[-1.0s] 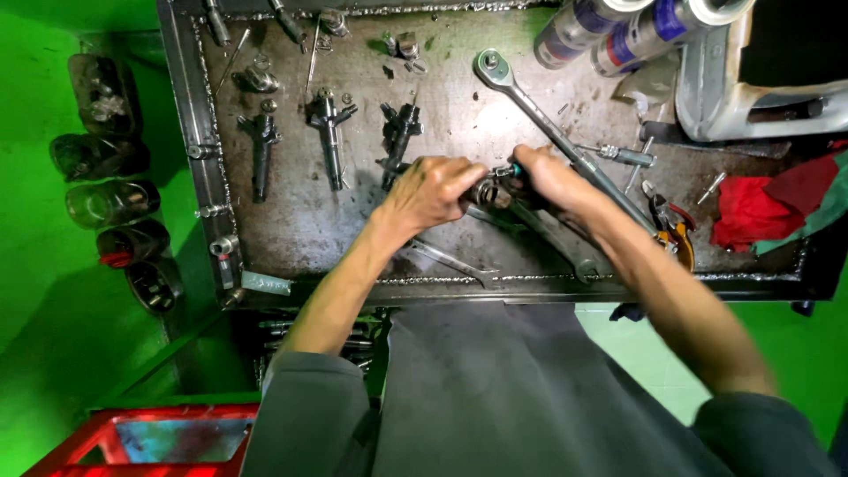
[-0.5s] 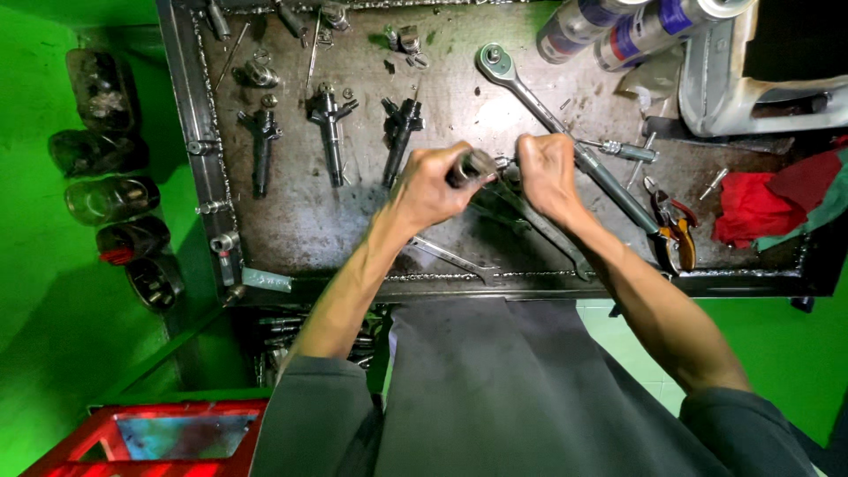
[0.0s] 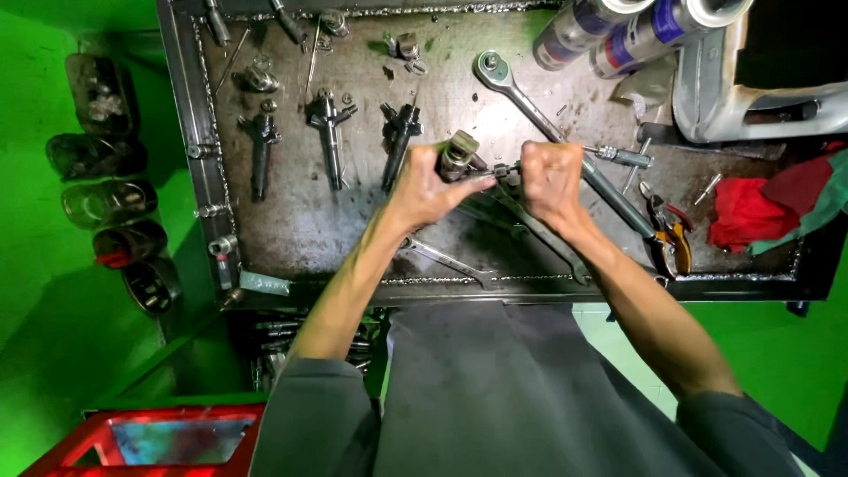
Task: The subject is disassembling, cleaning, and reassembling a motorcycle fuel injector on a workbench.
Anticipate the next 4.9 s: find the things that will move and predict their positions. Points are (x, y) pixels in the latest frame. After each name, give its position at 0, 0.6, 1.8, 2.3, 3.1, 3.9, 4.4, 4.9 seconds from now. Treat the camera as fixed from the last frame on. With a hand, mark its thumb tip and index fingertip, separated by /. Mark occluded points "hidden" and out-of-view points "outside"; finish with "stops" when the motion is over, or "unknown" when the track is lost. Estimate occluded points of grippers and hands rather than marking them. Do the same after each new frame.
dark metal fuel injector with blue-capped fitting: (450, 167) (453, 169) (447, 163) (483, 186) (471, 189) (416, 152) (433, 171) (447, 179)
left hand: (496, 183)/(477, 174) (497, 180)/(484, 166) (492, 181)/(480, 166) (479, 196)/(488, 169) (486, 188)/(485, 169) (454, 151)/(446, 144) (484, 186)/(462, 183) (479, 189)/(472, 173)
right hand: (526, 154)/(536, 182) (517, 144)/(529, 160) (531, 153)/(535, 179) (522, 164)/(522, 173) (515, 140)/(515, 175) (508, 168)/(484, 154) (503, 140)/(521, 168) (493, 153)/(518, 181)

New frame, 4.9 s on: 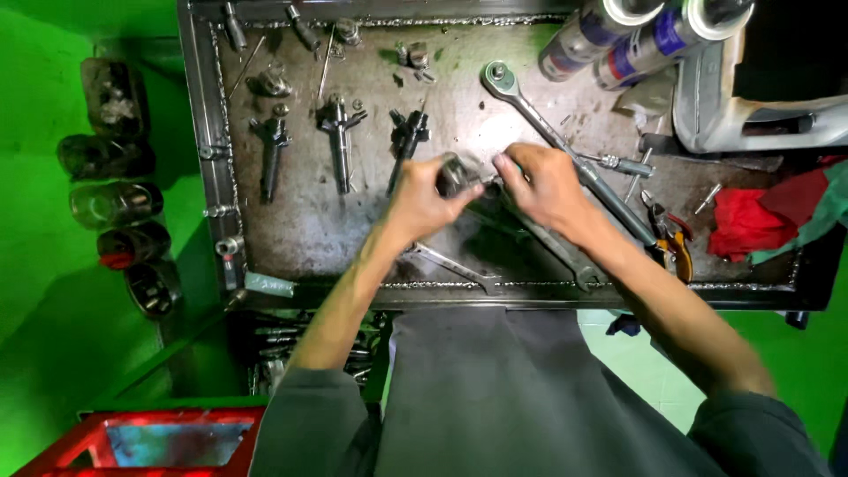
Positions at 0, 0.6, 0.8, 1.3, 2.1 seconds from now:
dark metal fuel injector with blue-capped fitting: (453, 180) (473, 190) (440, 177) (458, 180) (401, 186)
left hand: (484, 189)/(478, 174) (475, 193)/(478, 179) (489, 183)/(469, 178) (493, 186)/(473, 175) (433, 164)/(419, 178)
right hand: (499, 155)/(522, 183) (507, 146)/(519, 177) (514, 150)/(514, 163) (511, 144)/(526, 183) (497, 232)/(495, 218)

